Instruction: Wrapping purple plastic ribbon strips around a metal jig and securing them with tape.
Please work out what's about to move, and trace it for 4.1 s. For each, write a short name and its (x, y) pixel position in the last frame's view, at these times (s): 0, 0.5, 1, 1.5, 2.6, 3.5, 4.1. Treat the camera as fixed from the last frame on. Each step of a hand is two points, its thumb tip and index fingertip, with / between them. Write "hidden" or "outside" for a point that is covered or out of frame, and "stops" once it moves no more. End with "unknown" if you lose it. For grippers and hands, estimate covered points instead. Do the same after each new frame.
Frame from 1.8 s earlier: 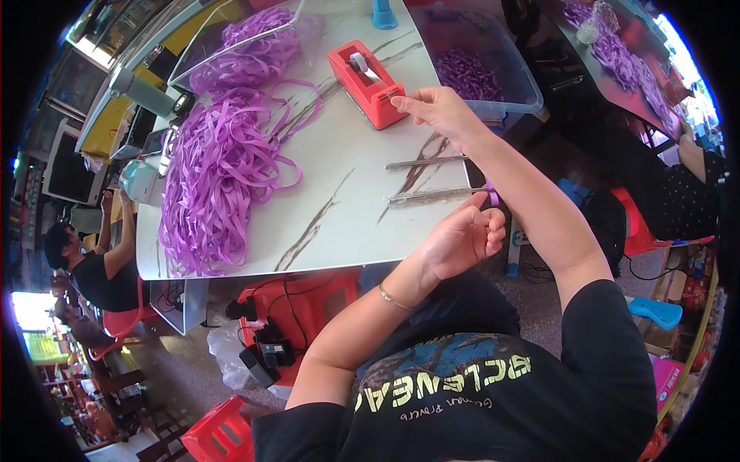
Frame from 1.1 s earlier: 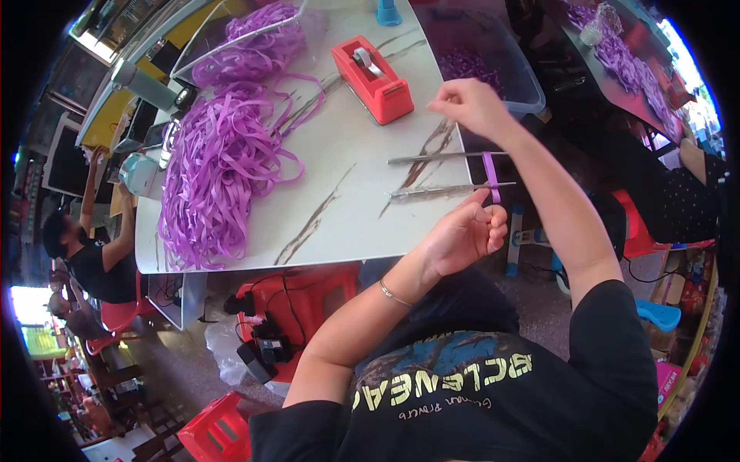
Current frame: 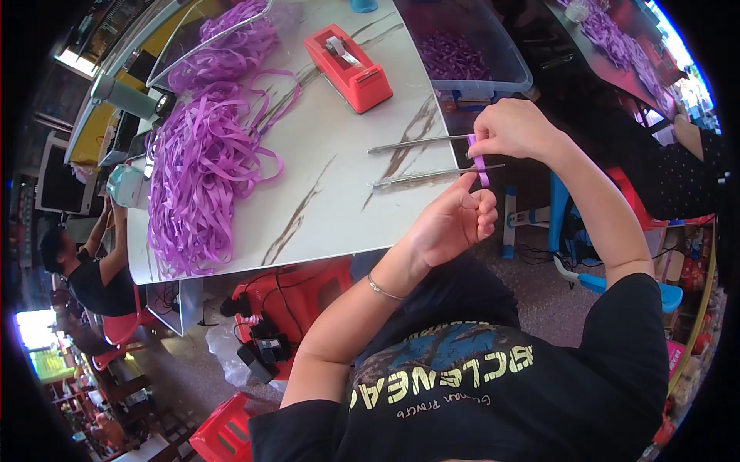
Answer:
piece of clear tape: (469, 155) (470, 154) (478, 152) (487, 150) hidden hidden hidden
right hand: (476, 152)/(493, 144) (500, 125)/(495, 139) (471, 154)/(446, 146) (470, 155)/(457, 159) (490, 145)/(481, 159) (470, 158)/(453, 165) (471, 157)/(460, 160)

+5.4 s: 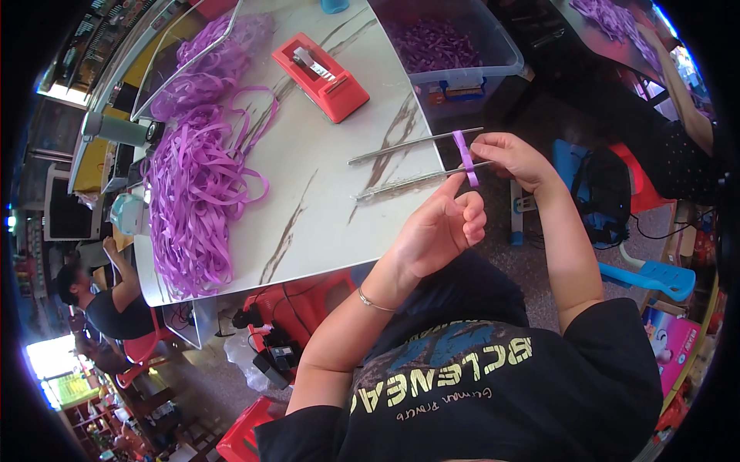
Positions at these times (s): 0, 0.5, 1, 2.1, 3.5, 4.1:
folded purple ribbon bundle: (466, 158) (465, 158) (465, 159) (465, 159) (536, 188) (505, 212)
left hand: (465, 203)/(479, 174) (464, 206)/(480, 173) (462, 205)/(475, 175) (462, 204)/(479, 170) (491, 197)/(501, 171) (484, 216)/(490, 200)
right hand: (474, 147)/(470, 155) (458, 155)/(450, 163) (456, 147)/(447, 161) (462, 149)/(446, 158) (541, 175)/(522, 152) (510, 244)/(501, 168)

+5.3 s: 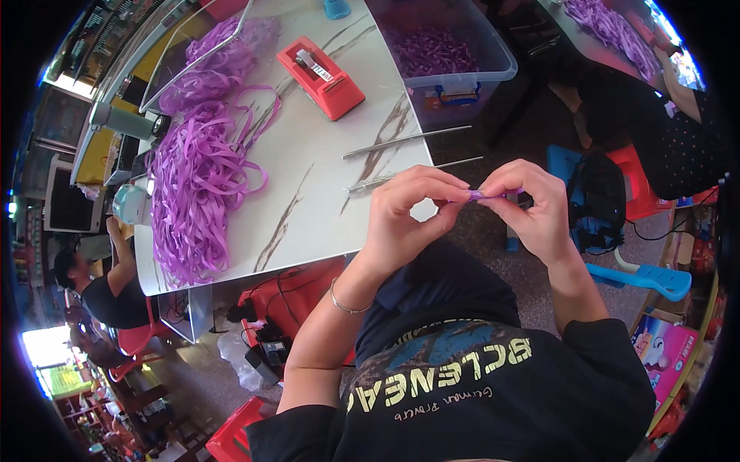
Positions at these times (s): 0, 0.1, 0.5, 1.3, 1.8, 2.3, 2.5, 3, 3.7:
folded purple ribbon bundle: (476, 195) (481, 194) (477, 189) (508, 176) hidden hidden hidden hidden hidden
left hand: (450, 207)/(462, 196) (451, 207)/(462, 197) (452, 197)/(455, 179) (295, 447)/(286, 442) outside outside outside unknown
right hand: (485, 202)/(490, 186) (485, 201)/(489, 182) (480, 211)/(489, 164) (512, 176)/(511, 169) (475, 99)/(475, 90) (451, 82)/(447, 75) (414, 165)/(411, 157) (381, 206)/(382, 200) (487, 197)/(479, 198)

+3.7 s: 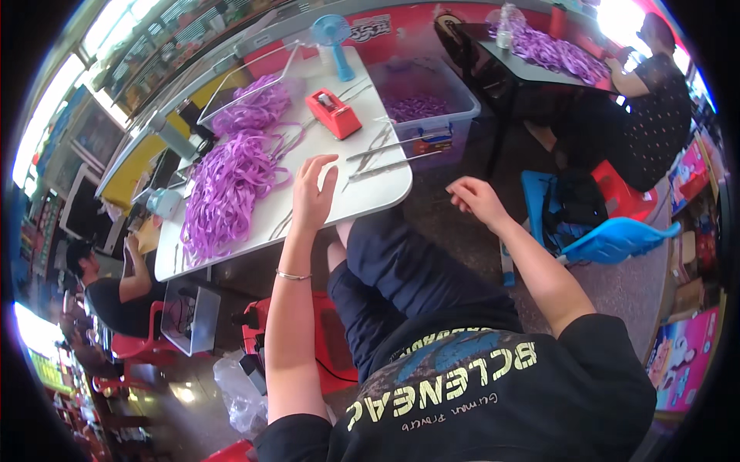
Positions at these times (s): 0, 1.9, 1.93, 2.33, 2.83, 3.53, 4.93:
left hand: (333, 170)/(334, 159) (348, 181)/(342, 165) (348, 181)/(342, 165) (341, 189)/(336, 170) (341, 199)/(337, 176) (339, 202)/(336, 178) (276, 148)/(277, 147)
right hand: (456, 190)/(450, 194) (437, 260)/(437, 260) (435, 265)/(436, 266) (413, 302)/(419, 301) (410, 309)/(415, 310) (413, 315)/(413, 313) (424, 298)/(428, 298)

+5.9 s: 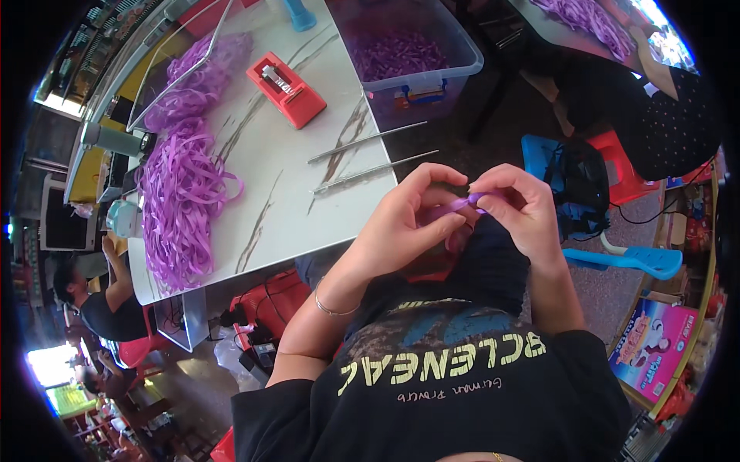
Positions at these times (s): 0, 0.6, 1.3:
left hand: (462, 217)/(461, 183) (450, 201)/(457, 200) (455, 214)/(469, 204)
right hand: (480, 201)/(474, 186) (484, 182)/(482, 173) (487, 174)/(486, 175)

